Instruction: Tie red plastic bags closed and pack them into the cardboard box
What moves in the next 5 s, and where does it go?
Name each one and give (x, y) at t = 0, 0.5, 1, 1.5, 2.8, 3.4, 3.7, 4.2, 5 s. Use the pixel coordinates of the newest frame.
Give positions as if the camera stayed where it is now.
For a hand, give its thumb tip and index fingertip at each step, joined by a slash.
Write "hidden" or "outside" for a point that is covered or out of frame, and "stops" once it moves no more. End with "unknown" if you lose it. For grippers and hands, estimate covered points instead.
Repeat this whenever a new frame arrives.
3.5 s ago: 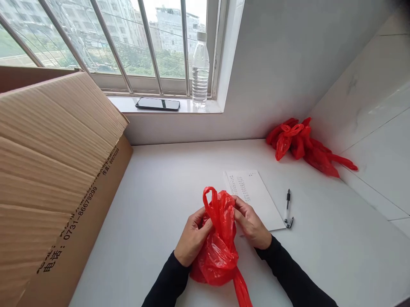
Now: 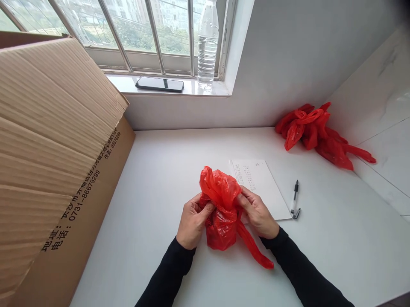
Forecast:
red plastic bag: (222, 210) (219, 207) (227, 208) (220, 203) (221, 194) (224, 192) (222, 193) (215, 190) (221, 192)
left hand: (216, 202)/(217, 197) (209, 202)/(212, 195) (216, 202)/(223, 194) (212, 198)/(212, 189) (223, 208)/(219, 188) (224, 207)/(220, 190) (223, 208)/(219, 192) (214, 204)/(211, 189) (218, 204)/(216, 188)
right hand: (236, 195)/(225, 188) (231, 200)/(226, 191) (239, 192)/(234, 186) (233, 196)/(225, 183) (236, 194)/(231, 182) (235, 196)/(234, 179) (232, 202)/(231, 180) (226, 210)/(227, 180) (231, 201)/(230, 177)

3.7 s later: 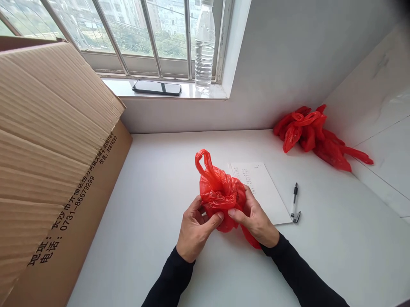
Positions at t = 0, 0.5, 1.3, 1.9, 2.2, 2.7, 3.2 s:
left hand: (223, 213)/(219, 196) (213, 209)/(210, 193) (217, 209)/(216, 192) (221, 212)/(215, 187) (222, 212)/(215, 185) (220, 215)/(211, 184) (219, 212)/(208, 181)
right hand: (232, 207)/(230, 184) (225, 216)/(227, 184) (230, 205)/(229, 181) (229, 210)/(232, 178) (228, 209)/(232, 178) (227, 209)/(232, 177) (233, 203)/(235, 176)

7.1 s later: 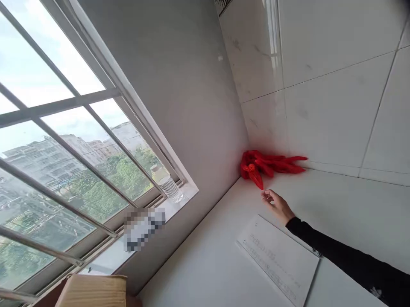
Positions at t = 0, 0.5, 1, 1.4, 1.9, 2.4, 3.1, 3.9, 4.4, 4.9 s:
red plastic bag: (254, 173) (258, 170) (269, 232) outside outside outside outside outside outside outside
right hand: (261, 197)/(260, 197) (256, 177)/(253, 171) (268, 263)/(261, 258) (269, 295)/(263, 293) (273, 294)/(266, 283) (273, 291)/(278, 295) (273, 289)/(267, 280) (273, 291)/(259, 277) outside/(257, 283) outside

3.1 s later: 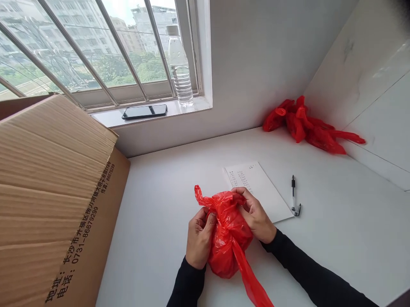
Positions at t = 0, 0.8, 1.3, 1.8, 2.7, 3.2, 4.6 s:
red plastic bag: (227, 232) (224, 228) (216, 221) (221, 230) (220, 228) (210, 219) (218, 229)
left hand: (217, 213)/(220, 213) (208, 211)/(209, 220) (201, 209)/(201, 207) (206, 212)/(205, 204) (207, 211)/(202, 202) (203, 212)/(198, 225) (212, 218)/(203, 215)
right hand: (233, 203)/(230, 197) (232, 203)/(224, 192) (227, 219)/(219, 195) (223, 228)/(224, 217) (226, 212)/(222, 201) (221, 231)/(218, 200) (229, 212)/(226, 188)

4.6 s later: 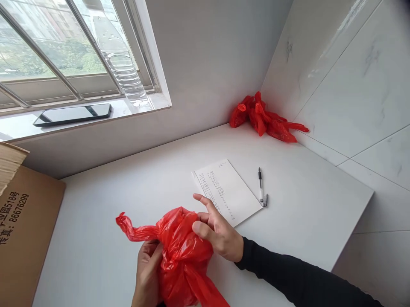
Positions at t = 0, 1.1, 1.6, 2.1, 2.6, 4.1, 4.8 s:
red plastic bag: (183, 255) (186, 260) (179, 253) (184, 242) (179, 236) (189, 233) (188, 238)
left hand: (175, 243)/(167, 239) (173, 243)/(173, 234) (158, 240)/(161, 233) (172, 235)/(170, 220) (178, 240)/(171, 218) (186, 237)/(185, 227) (181, 237)/(179, 234)
right hand: (194, 231)/(191, 200) (188, 249)/(184, 235) (185, 268)/(184, 238) (191, 243)/(190, 222) (191, 238)/(186, 226) (195, 229)/(190, 212) (190, 246)/(192, 246)

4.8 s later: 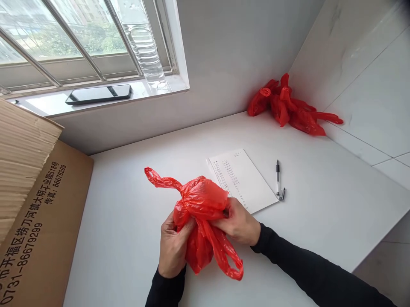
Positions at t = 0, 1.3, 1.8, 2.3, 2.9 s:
red plastic bag: (202, 217) (199, 203) (194, 201) (201, 195) (194, 203)
left hand: (195, 216)/(193, 213) (200, 218)/(188, 194) (190, 214)/(181, 201) (197, 214)/(185, 192) (166, 211)/(182, 203)
right hand: (204, 225)/(206, 225) (208, 215)/(206, 192) (203, 227)/(199, 197) (203, 221)/(204, 187) (208, 227)/(202, 215)

